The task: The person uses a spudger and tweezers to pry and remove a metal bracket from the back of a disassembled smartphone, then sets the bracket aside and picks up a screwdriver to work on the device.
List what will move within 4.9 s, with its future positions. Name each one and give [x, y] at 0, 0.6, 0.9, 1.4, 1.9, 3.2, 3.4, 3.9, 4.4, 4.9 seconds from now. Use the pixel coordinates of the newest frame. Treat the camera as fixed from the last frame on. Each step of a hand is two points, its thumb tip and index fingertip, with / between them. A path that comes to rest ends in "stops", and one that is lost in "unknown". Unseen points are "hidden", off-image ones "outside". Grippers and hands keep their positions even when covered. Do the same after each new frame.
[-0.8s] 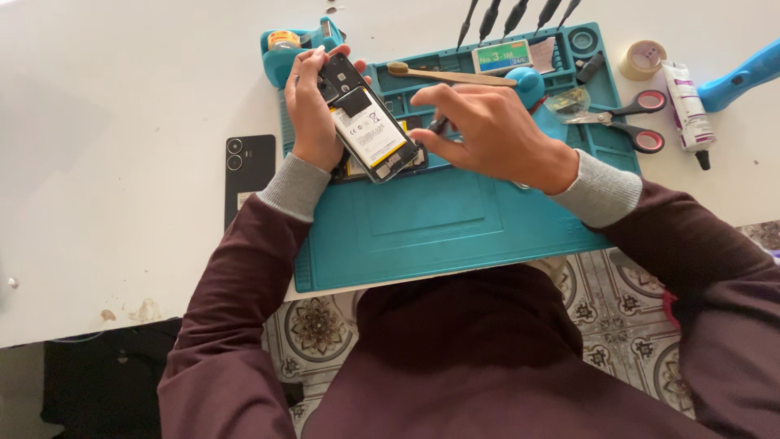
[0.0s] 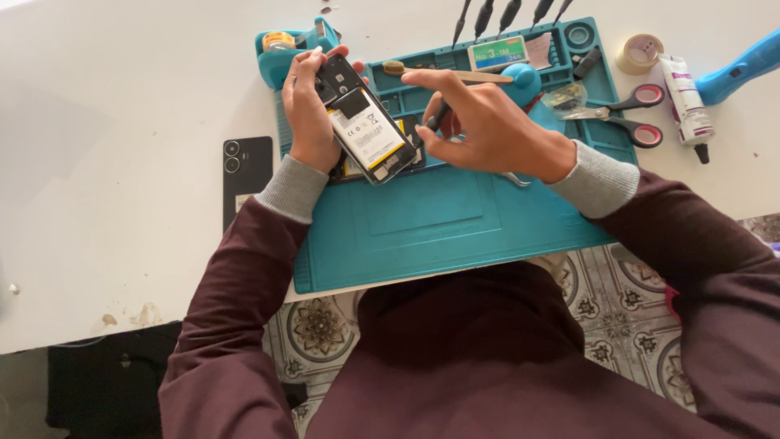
opened smartphone with white battery and black top cover: [362, 118] [341, 122] [351, 148] [376, 183] [380, 177] [409, 184] stops
black precision screwdriver: [435, 119] [454, 90] [450, 92] [451, 92] [458, 87] [460, 110] [458, 120] [433, 131] [438, 93] [457, 58]
left hand: [314, 45]/[325, 46] [340, 70]/[321, 41] [361, 123]/[345, 79] [388, 159]/[373, 119] [395, 131]/[373, 113] [423, 137]/[418, 126] [421, 139]/[421, 130] [425, 155]/[424, 128] [430, 140]/[418, 132] [383, 111]/[371, 106]
right hand: [426, 134]/[410, 74] [439, 99]/[439, 46] [436, 104]/[434, 50] [435, 104]/[433, 55] [445, 87]/[449, 47] [453, 71]/[456, 44] [444, 75]/[447, 52] [425, 117]/[419, 95] [446, 73]/[451, 45] [453, 58]/[459, 50]

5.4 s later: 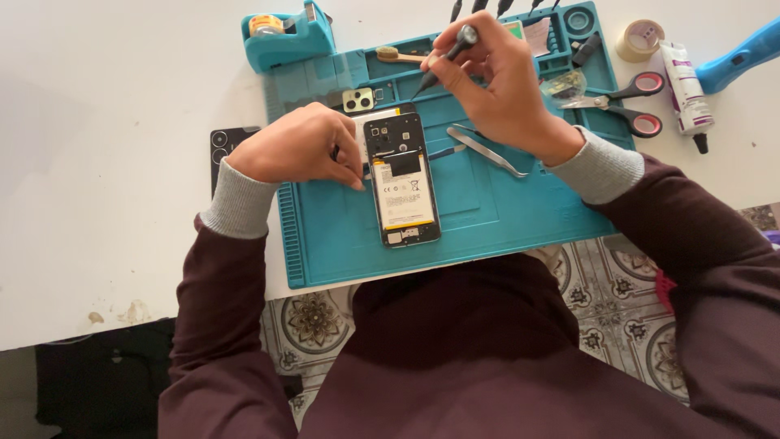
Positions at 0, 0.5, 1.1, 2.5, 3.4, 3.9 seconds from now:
opened smartphone with white battery and black top cover: [401, 178] [401, 178] [401, 178] [404, 180] [400, 159] [398, 151]
black precision screwdriver: [444, 62] [433, 87] [434, 86] [440, 119] [431, 181] [433, 169]
left hand: [356, 188]/[360, 176] [352, 203]/[355, 194] [356, 188]/[357, 178] [399, 208]/[409, 115] [394, 190]/[392, 102] [396, 182]/[392, 90]
right hand: [435, 65]/[442, 49] [424, 95]/[427, 60] [423, 99]/[427, 62] [418, 130]/[432, 108] [419, 194]/[410, 177] [420, 177]/[416, 161]

